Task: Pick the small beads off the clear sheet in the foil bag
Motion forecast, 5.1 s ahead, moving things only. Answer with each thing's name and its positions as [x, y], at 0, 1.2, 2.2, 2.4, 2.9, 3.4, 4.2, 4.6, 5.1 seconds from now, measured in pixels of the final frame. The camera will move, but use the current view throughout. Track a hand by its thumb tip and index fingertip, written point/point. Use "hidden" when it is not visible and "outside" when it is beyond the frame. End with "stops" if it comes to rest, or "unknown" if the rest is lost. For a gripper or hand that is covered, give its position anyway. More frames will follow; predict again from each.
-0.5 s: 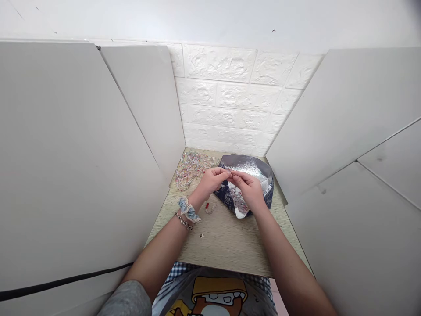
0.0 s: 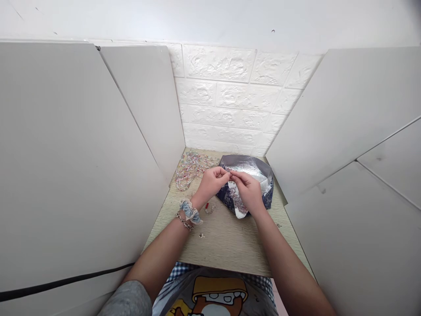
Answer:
right hand: [234, 177]/[229, 173] [234, 177]/[229, 173] [234, 177]/[228, 174] [234, 177]/[229, 174] [234, 178]/[229, 174] [234, 178]/[228, 174] [233, 179]/[233, 181] [233, 178]/[233, 182] [256, 169]/[255, 172]

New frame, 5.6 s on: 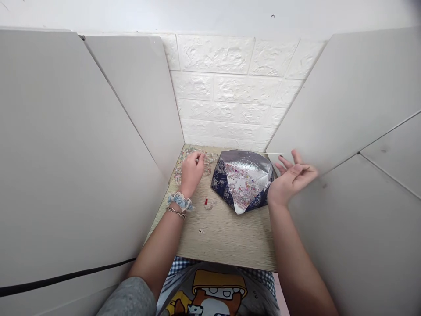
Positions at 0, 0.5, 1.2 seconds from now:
thin beading thread with beads and red end clip: [240, 154] [234, 152] [229, 174]
left hand: [204, 155]/[204, 161] [193, 150]/[196, 155] [228, 174]/[234, 160]
right hand: [302, 165]/[298, 168] [317, 168]/[310, 169] [235, 171]/[233, 172]

